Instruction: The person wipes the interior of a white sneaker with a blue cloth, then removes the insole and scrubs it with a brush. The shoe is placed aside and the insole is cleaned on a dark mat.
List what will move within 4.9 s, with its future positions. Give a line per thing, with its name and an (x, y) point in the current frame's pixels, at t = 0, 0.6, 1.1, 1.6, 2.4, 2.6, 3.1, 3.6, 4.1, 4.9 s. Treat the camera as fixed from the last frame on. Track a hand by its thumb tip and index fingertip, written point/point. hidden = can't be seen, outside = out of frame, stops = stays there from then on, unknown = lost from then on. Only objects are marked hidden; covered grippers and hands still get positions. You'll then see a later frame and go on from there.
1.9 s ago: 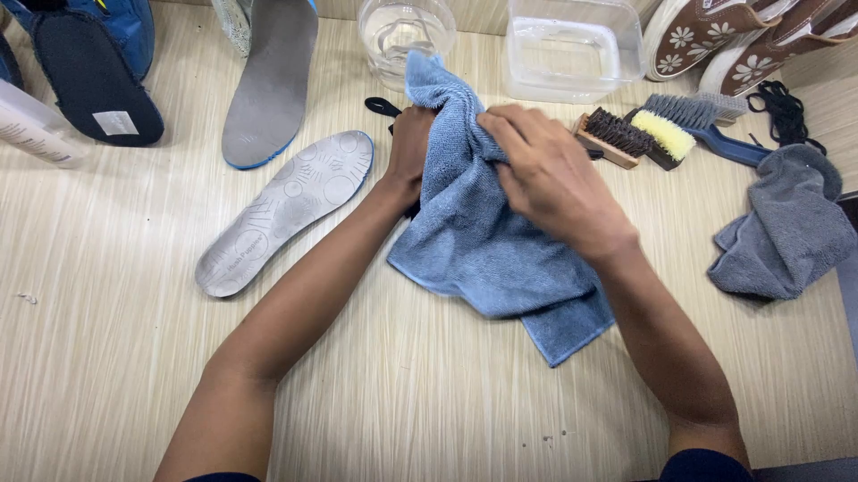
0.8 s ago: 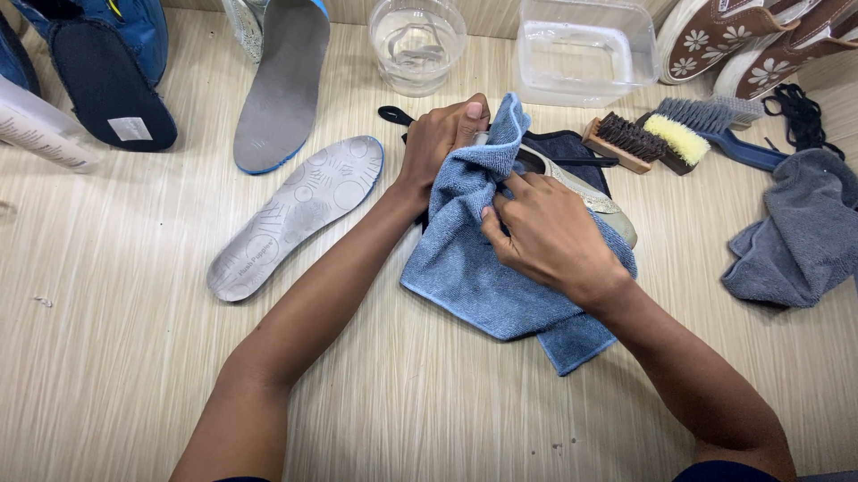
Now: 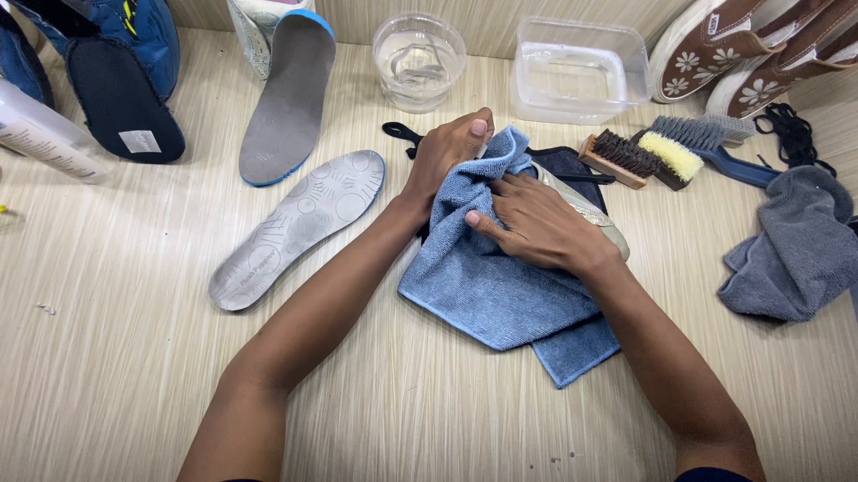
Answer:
blue microfiber cloth: (496, 278) (516, 285) (534, 280) (551, 285) (559, 281) (567, 280) (555, 277) (563, 283) (573, 281) (573, 285)
white and silver sneaker: (560, 194) (566, 201) (574, 195) (577, 196) (578, 193) (576, 190) (573, 189) (580, 193) stops
right hand: (466, 214)/(489, 217) (450, 214)/(488, 198) (478, 222)/(489, 217) (457, 253)/(480, 201) (476, 228)/(490, 216) (480, 219)/(502, 217) (478, 220)/(494, 204) (468, 237)/(484, 203) (486, 217)/(505, 214) (485, 232)/(508, 217)

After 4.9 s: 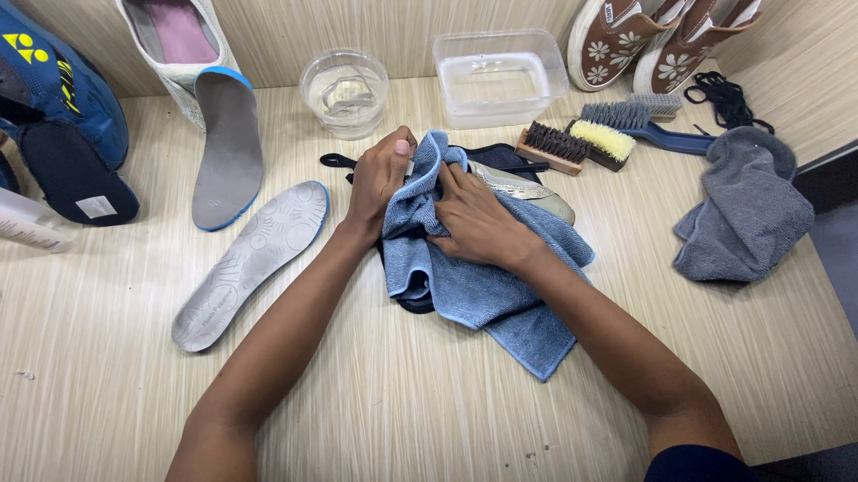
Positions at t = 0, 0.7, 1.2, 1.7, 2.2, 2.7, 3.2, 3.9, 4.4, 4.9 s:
blue microfiber cloth: (483, 276) (547, 239) (600, 258) stops
white and silver sneaker: (507, 187) (459, 194) (474, 208) (474, 223) (475, 227) (476, 247) (467, 249) stops
left hand: (402, 139)/(410, 159) (406, 157)/(411, 162) (396, 195)/(419, 163) (396, 191)/(421, 159) (411, 154)/(427, 153) (425, 163)/(438, 155) (434, 166)/(437, 154) stops
right hand: (428, 240)/(449, 222) (569, 209)/(607, 197) (475, 195)/(471, 131) (458, 193)/(470, 181) (465, 188)/(487, 183) (445, 201)/(429, 193) (432, 208)/(422, 205) (432, 209)/(423, 185) (433, 209)/(421, 172) (433, 209)/(420, 173)

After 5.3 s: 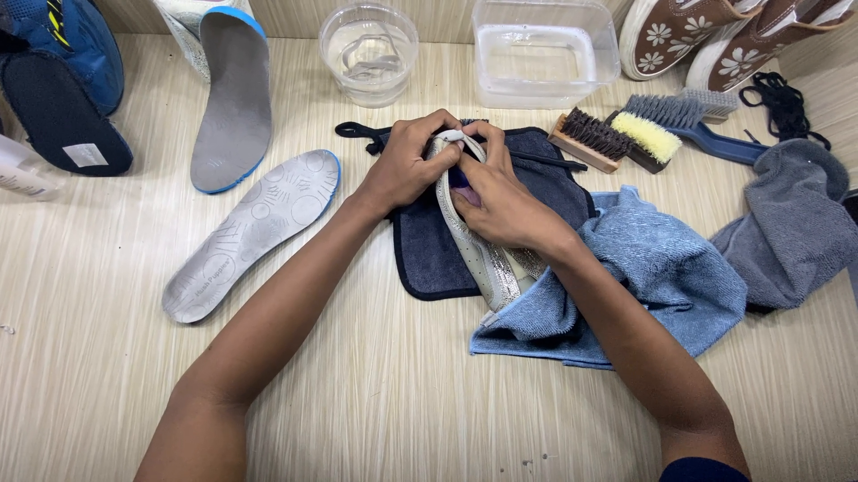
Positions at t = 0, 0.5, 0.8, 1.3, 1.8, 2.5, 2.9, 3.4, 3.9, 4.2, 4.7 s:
left hand: (464, 146)/(463, 139) (465, 144)/(469, 135) (465, 144)/(469, 135) (465, 143)/(469, 134) (464, 143)/(468, 134) (466, 144)/(469, 135) (460, 133)/(467, 132) (451, 134)/(466, 123) (447, 126)/(463, 132) (457, 125)/(461, 141) (433, 104)/(452, 144)
right hand: (454, 199)/(443, 162) (450, 194)/(445, 193) (447, 187)/(442, 175) (449, 188)/(445, 184) (454, 188)/(447, 155) (451, 188)/(443, 187) (447, 177)/(440, 166) (446, 165)/(443, 159) (442, 159)/(438, 149) (455, 162)/(456, 171) (460, 184)/(443, 151)

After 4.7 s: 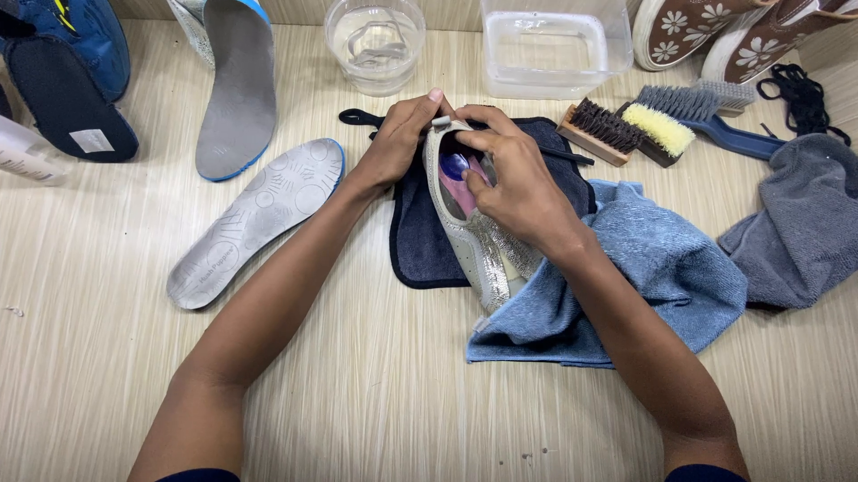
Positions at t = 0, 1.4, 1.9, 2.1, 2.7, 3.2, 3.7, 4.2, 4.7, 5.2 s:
left hand: (438, 90)/(457, 131) (460, 122)/(459, 138) (462, 115)/(444, 155) (460, 114)/(447, 152) (459, 118)/(438, 156) (462, 117)/(439, 155) (457, 120)/(440, 153) (457, 121)/(438, 153) (451, 109)/(443, 148) (446, 111)/(441, 149)
right hand: (464, 173)/(448, 139) (466, 200)/(444, 167) (476, 205)/(454, 200) (476, 175)/(447, 164) (459, 174)/(450, 156) (454, 171)/(449, 144) (449, 157)/(446, 143) (450, 154)/(441, 144) (449, 148)/(441, 137) (451, 149)/(443, 133)

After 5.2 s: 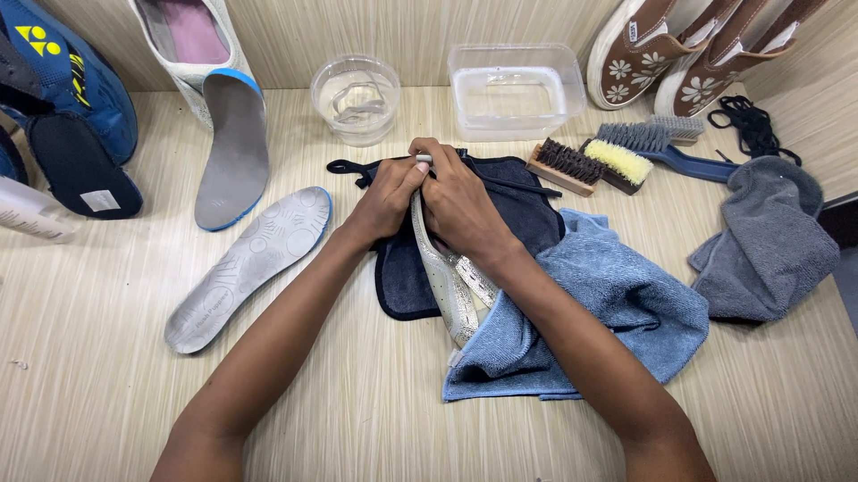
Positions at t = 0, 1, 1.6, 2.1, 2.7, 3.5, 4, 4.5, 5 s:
left hand: (419, 159)/(418, 192) (426, 163)/(426, 192) (434, 157)/(434, 183) (426, 167)/(436, 182) (426, 167)/(440, 179) (426, 167)/(425, 193) (424, 163)/(421, 194) (424, 161)/(445, 180) (426, 159)/(448, 186)
right hand: (427, 192)/(419, 179) (431, 193)/(420, 178) (417, 203)/(419, 200) (433, 202)/(424, 179) (424, 200)/(419, 179) (427, 205)/(418, 199) (422, 201)/(416, 188) (423, 197)/(437, 208) (467, 205)/(457, 202)

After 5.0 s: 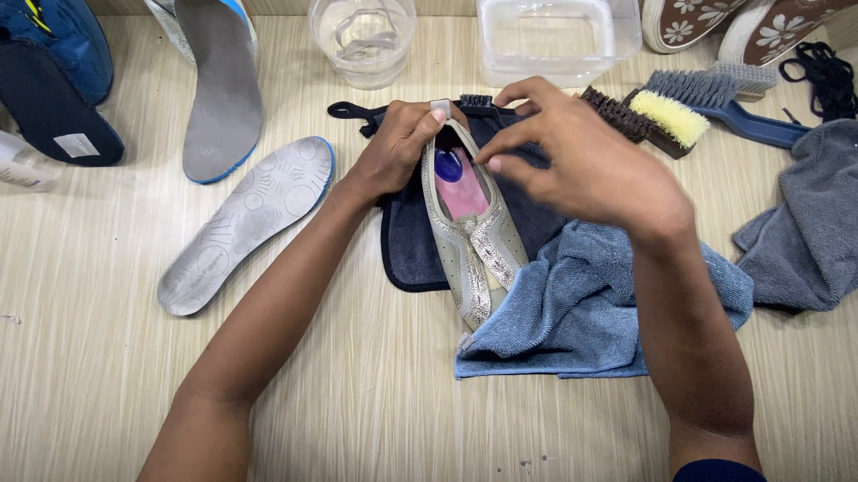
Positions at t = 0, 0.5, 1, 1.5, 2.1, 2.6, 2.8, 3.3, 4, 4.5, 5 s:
blue microfiber cloth: (606, 295) (606, 295) (606, 295) (606, 295) (606, 295) (606, 295) (606, 295) (606, 295) (593, 324) (534, 274) (553, 260)
white and silver sneaker: (472, 225) (468, 235) (461, 238) (464, 229) (463, 237) (458, 238) (461, 241) (466, 223) (470, 222) (463, 240) (451, 232)
left hand: (447, 108)/(470, 141) (443, 108)/(421, 144) (444, 108)/(430, 139) (444, 106)/(459, 137) (440, 110)/(446, 142) (434, 102)/(441, 137) (435, 103)/(440, 135) (438, 103)/(446, 138) (441, 101)/(464, 131) (439, 103)/(446, 145) (438, 102)/(448, 138)
right hand: (492, 167)/(480, 161) (451, 194)/(449, 192) (452, 191)/(438, 172) (448, 200)/(444, 205) (437, 197)/(433, 193) (411, 188)/(424, 171) (394, 179)/(424, 142) (434, 143)/(423, 201) (553, 339)/(540, 263) (511, 149)/(569, 164) (456, 179)/(440, 176)

